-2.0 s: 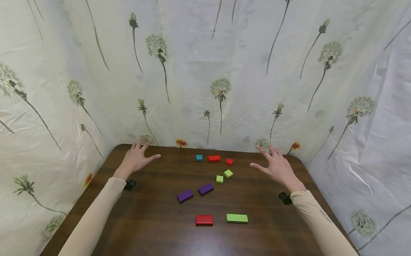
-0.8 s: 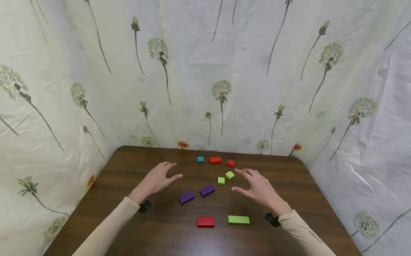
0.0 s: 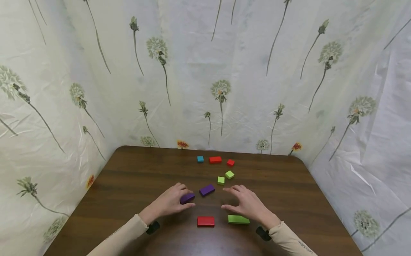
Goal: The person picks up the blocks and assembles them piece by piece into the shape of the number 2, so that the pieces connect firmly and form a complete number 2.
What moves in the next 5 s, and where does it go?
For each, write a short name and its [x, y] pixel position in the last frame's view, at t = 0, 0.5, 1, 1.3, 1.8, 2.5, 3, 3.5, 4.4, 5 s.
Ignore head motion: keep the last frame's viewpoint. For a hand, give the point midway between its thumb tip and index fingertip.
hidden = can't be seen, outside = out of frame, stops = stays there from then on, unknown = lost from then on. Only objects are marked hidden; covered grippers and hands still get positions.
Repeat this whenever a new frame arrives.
left hand: [202, 197] [206, 207] [211, 215] [214, 219] stops
right hand: [230, 195] [226, 202] [222, 210] [222, 213] [224, 213] [230, 211] [236, 213] [240, 212] stops

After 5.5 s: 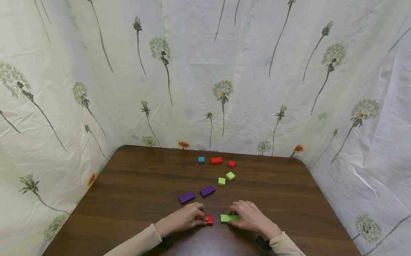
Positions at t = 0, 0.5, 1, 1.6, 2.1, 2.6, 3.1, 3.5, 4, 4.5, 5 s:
long lime green block: [231, 218] [225, 219] stops
left hand: [214, 220] [214, 220] [214, 220] [214, 220] [214, 220] [214, 220] [214, 220] [214, 219] [214, 219] [214, 212] [200, 191]
right hand: [236, 216] [230, 216] [228, 217] [228, 217] [228, 217] [227, 217] [223, 214] [219, 215] stops

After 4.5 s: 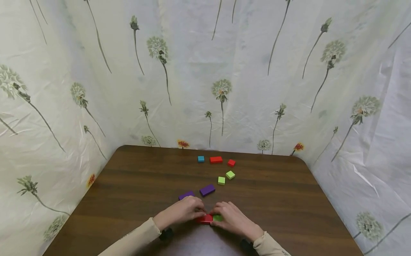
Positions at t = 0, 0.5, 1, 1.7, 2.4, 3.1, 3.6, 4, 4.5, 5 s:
purple rectangular block: [186, 195] [186, 195] [186, 195] [187, 197] [186, 197] [187, 197] [188, 197] [190, 198] [194, 201] [196, 204]
left hand: [213, 211] [200, 190] [194, 189] [194, 195] [194, 195] [194, 195] [195, 194] [198, 196] [202, 199] [203, 200]
right hand: [218, 216] [218, 216] [219, 216] [218, 211] [203, 192] [205, 190] [209, 189] [208, 190] [207, 195] [208, 197]

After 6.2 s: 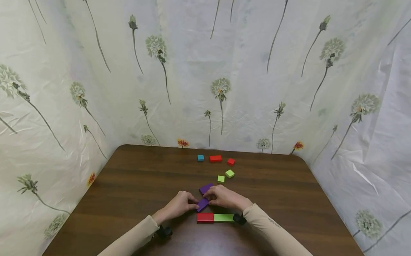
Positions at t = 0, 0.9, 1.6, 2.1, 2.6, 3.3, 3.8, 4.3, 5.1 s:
purple rectangular block: [206, 188] [206, 188] [207, 189] [207, 188] [207, 189] [211, 189] [214, 190] [218, 192] [215, 195]
right hand: [214, 198] [215, 199] [218, 187] [216, 185] [217, 185] [221, 185] [224, 186] [227, 187] [225, 191]

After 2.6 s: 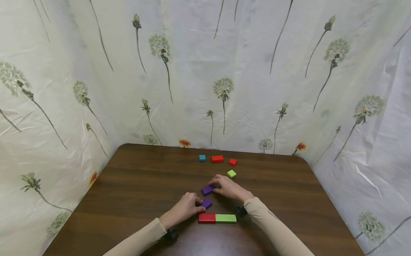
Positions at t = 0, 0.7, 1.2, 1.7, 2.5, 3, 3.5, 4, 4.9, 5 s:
purple rectangular block: [209, 189] [212, 189] [216, 190] [219, 192] [217, 196] stops
right hand: [219, 185] [222, 186] [226, 186] [229, 187] [227, 191] [226, 192] [225, 192] [225, 191] [233, 178] [233, 177]

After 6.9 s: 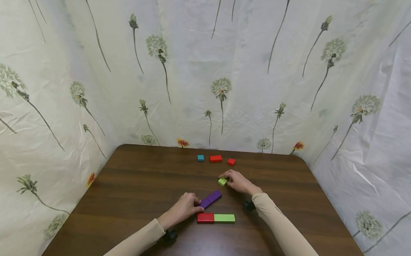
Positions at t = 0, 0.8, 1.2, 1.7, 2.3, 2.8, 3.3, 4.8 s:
right hand: [231, 178] [233, 180] [233, 181] [232, 183] [231, 185] [229, 185] [229, 186] [241, 170]

